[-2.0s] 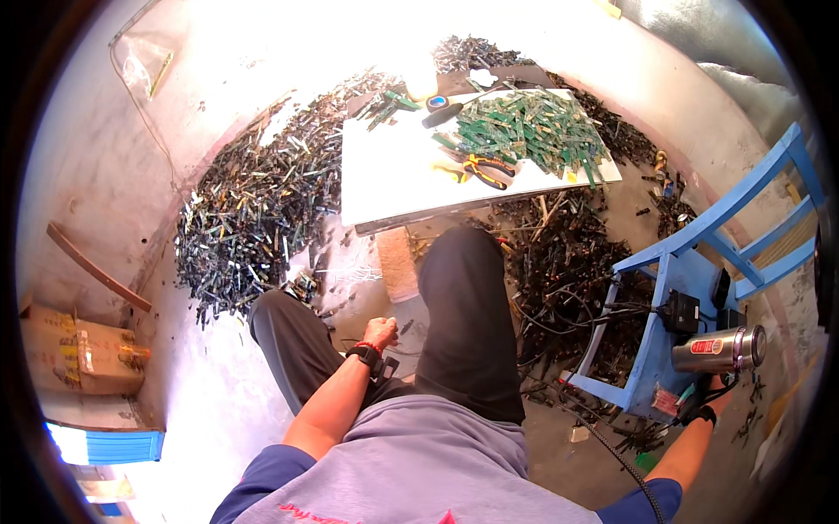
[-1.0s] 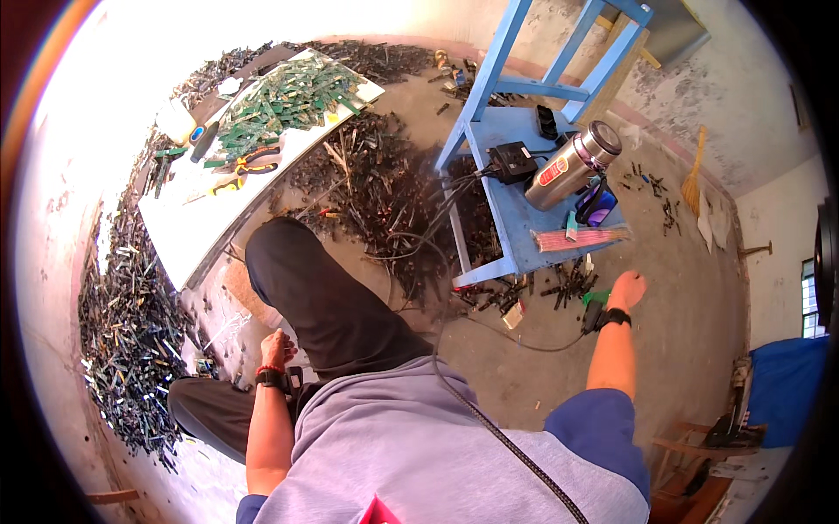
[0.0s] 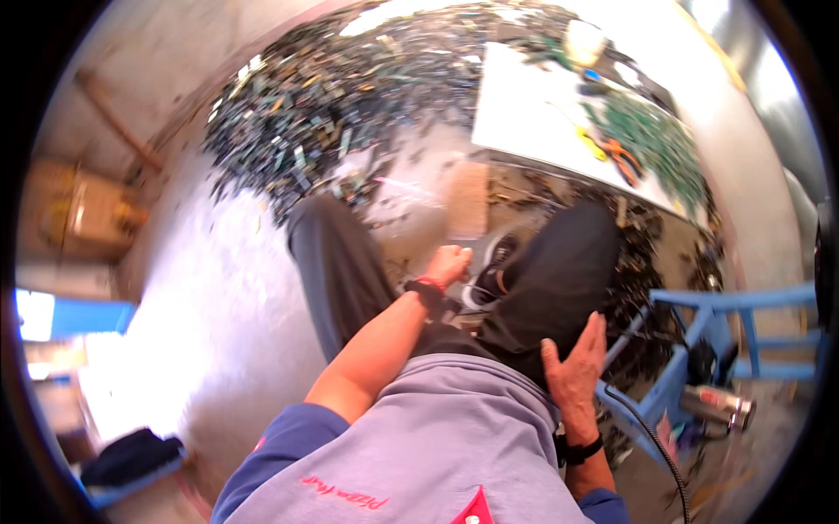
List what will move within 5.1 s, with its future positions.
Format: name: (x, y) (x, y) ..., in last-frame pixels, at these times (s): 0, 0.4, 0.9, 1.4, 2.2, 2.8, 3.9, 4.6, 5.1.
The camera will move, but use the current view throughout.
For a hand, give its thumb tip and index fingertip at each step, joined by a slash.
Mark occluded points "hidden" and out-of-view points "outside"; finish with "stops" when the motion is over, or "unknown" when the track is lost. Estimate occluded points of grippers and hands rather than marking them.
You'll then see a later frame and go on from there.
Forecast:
narrow green and black circuit board strip: hidden hidden hidden hidden hidden hidden (387, 230) (450, 201) (470, 232)
left hand: (473, 256)/(470, 270) (478, 255)/(475, 270) (479, 259)/(475, 274) (447, 269)/(449, 285) (454, 218)/(449, 229) (460, 246)/(452, 251) (448, 258)/(448, 258) (414, 204)/(431, 227) (459, 219)/(490, 241)
right hand: (553, 351)/(594, 323) (591, 262)/(610, 254) (609, 252)/(623, 256) (491, 287)/(513, 297) (428, 248)/(430, 245) (414, 262)/(403, 249) (395, 241)/(396, 237) (465, 229)/(464, 213) (472, 259)/(474, 250)

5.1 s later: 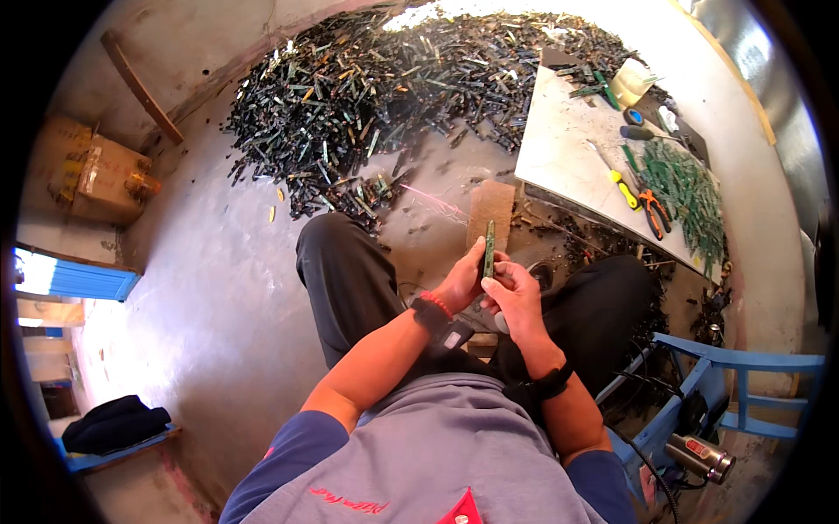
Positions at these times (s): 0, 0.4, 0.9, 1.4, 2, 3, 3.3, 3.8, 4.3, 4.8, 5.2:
narrow green and black circuit board strip: (489, 252) (489, 239) (494, 239) (492, 233) (493, 235) (511, 232) (510, 231) (511, 231) (514, 220) stops
left hand: (480, 237)/(507, 263) (484, 229)/(504, 249) (486, 234)/(501, 251) (483, 226)/(495, 248) (486, 225)/(498, 248) (482, 219)/(500, 245) (482, 218)/(501, 243) (490, 225)/(507, 247) (496, 231)/(512, 247) (498, 235)/(513, 252) (492, 228)/(508, 251)
right hand: (488, 280)/(491, 271) (484, 270)/(493, 255) (491, 267)/(494, 258) (580, 229)/(571, 239) (563, 202)/(560, 220) (543, 213)/(530, 216) (540, 215)/(527, 221) (537, 214)/(525, 214) (518, 222)/(504, 220) (518, 226)/(504, 221) (515, 226)/(500, 227)

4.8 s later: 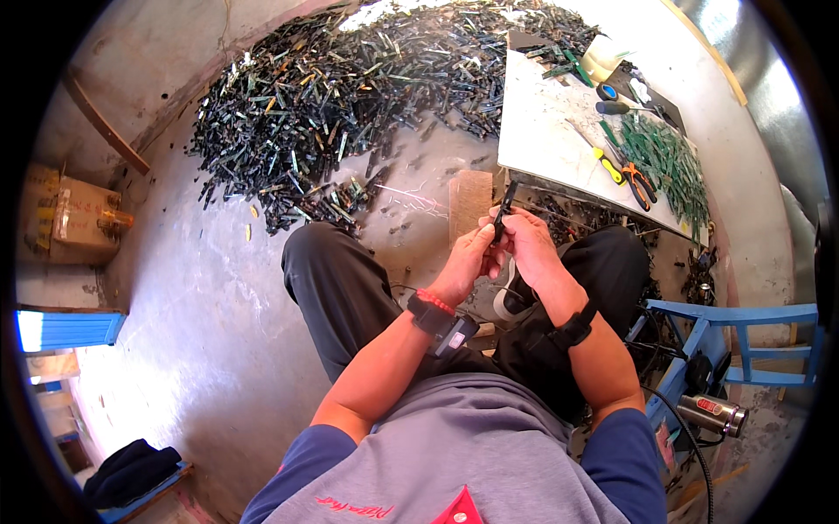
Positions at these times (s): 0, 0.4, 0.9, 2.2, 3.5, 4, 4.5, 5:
narrow green and black circuit board strip: (503, 212) (498, 214) (482, 223) (485, 218) (485, 223) (486, 223) (489, 226) (496, 231)
needle-nose pliers with yellow, orange and black handles: (632, 172) (632, 172) (632, 172) (642, 170) (499, 280) (500, 280) (509, 281) (510, 285)
left hand: (489, 227)/(506, 242) (481, 221)/(501, 242) (472, 221)/(490, 245) (475, 217)/(489, 243) (471, 219)/(492, 236) (473, 219)/(495, 245) (477, 221)/(495, 249) (486, 226)/(497, 260)
right hand: (509, 216)/(493, 212) (505, 216)/(490, 219) (493, 224)/(489, 242) (643, 186)/(653, 183) (505, 306)/(487, 296) (508, 309)/(489, 295) (520, 306)/(499, 298) (519, 291)/(497, 296)

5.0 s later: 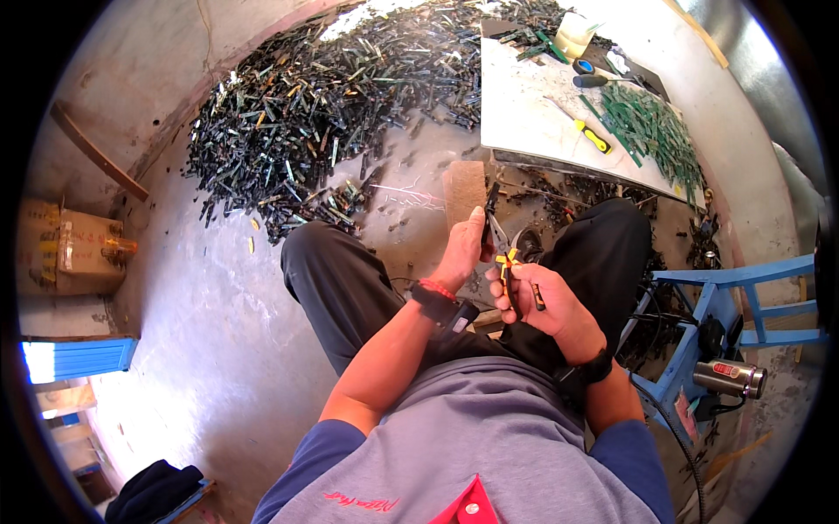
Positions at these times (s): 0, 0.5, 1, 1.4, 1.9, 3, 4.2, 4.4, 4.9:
narrow green and black circuit board strip: (489, 212) (494, 226) (494, 239) (499, 227) (495, 231) (479, 249) (476, 246) (474, 238) (475, 237)
needle-nose pliers with yellow, orange and black handles: (506, 261) (513, 273) (519, 284) (513, 277) (514, 270) (516, 273) (522, 262) (510, 260) (502, 277)
left hand: (478, 208)/(493, 241) (482, 213)/(487, 253) (484, 223)/(482, 260) (490, 218)/(492, 255) (487, 218)/(493, 257) (469, 218)/(472, 248) (451, 211)/(469, 248) (469, 223)/(477, 258) (467, 224)/(472, 258)
right hand: (516, 266)/(495, 274) (511, 287)/(505, 293) (520, 300)/(512, 304) (517, 291)/(500, 292) (521, 272)/(501, 283) (533, 280)/(535, 270) (536, 278)/(538, 264) (525, 269)/(527, 257) (501, 293)/(493, 294)

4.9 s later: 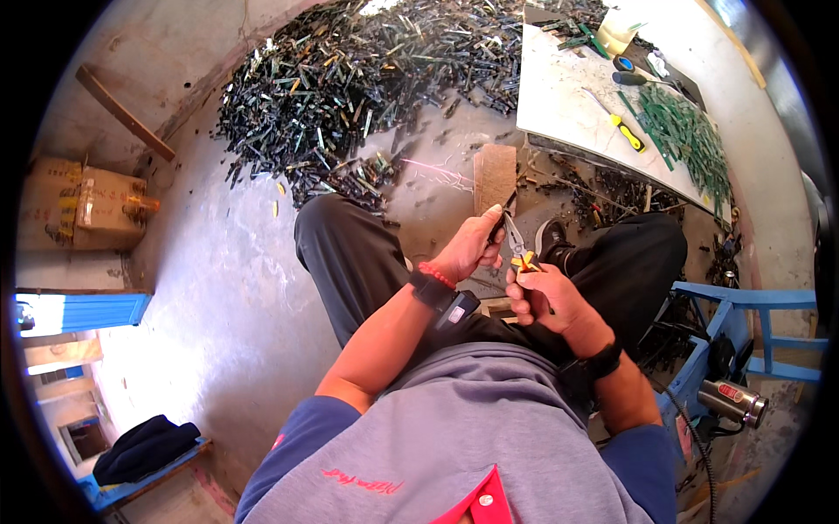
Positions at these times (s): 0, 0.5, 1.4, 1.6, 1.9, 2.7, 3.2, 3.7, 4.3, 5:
narrow green and black circuit board strip: (501, 217) (504, 211) (482, 196) (483, 194) (499, 212) (511, 231) (503, 236) (512, 229) (495, 235) (494, 216)
needle-nose pliers with yellow, orange and black handles: (524, 261) (530, 256) (558, 256) (549, 247) (542, 192) (556, 197) (548, 212) (551, 233) (530, 240) (532, 233)
left hand: (494, 203)/(495, 239) (486, 199)/(499, 233) (480, 205)/(479, 221) (479, 199)/(480, 218) (485, 205)/(490, 237) (485, 197)/(500, 245) (473, 189)/(502, 237) (464, 180)/(502, 220) (468, 183)/(499, 218) (490, 190)/(505, 214)
right hand: (521, 276)/(513, 277) (529, 273)/(536, 261) (558, 273)/(546, 273) (548, 264)/(543, 264) (531, 205)/(533, 203) (539, 205)/(542, 203) (526, 224)/(534, 214) (537, 236)/(535, 235) (509, 247)/(511, 243) (520, 243)/(516, 243)

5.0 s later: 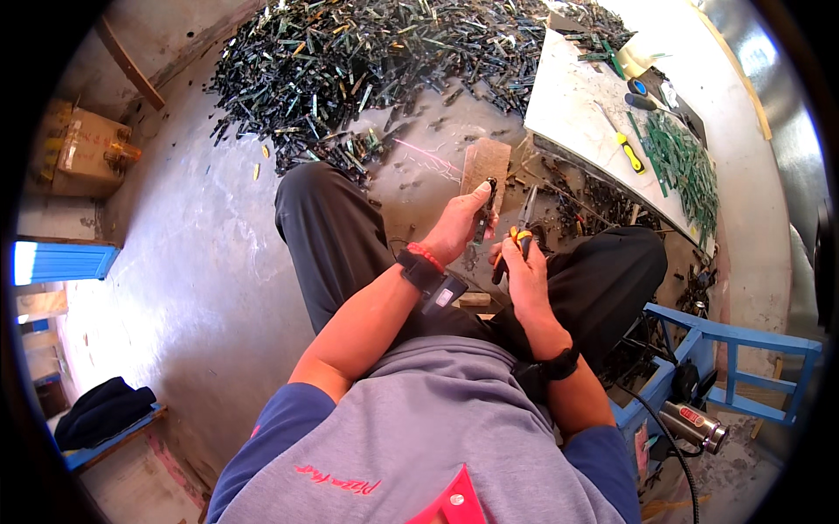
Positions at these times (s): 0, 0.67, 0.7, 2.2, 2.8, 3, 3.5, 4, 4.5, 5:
narrow green and black circuit board strip: (485, 211) (493, 234) (493, 235) (485, 209) (483, 210) (482, 208) (478, 208) (481, 210) (477, 211) (468, 216)
needle-nose pliers with yellow, orange and black handles: (520, 234) (532, 194) (531, 196) (517, 240) (512, 235) (510, 233) (507, 234) (503, 235) (507, 232) (542, 219)
left hand: (486, 185)/(496, 211) (504, 206)/(503, 243) (504, 207)/(503, 245) (484, 189)/(490, 218) (487, 194)/(489, 221) (488, 196)/(489, 221) (490, 202)/(485, 224) (489, 204)/(480, 221) (483, 200)/(476, 222) (472, 199)/(474, 232)
right hand: (507, 242)/(503, 241) (519, 202)/(519, 203) (517, 203)/(518, 204) (516, 270)/(519, 251) (510, 264)/(522, 248) (508, 262)/(522, 245) (505, 260)/(521, 246) (500, 265)/(511, 245) (504, 260)/(519, 242) (552, 245)/(550, 223)

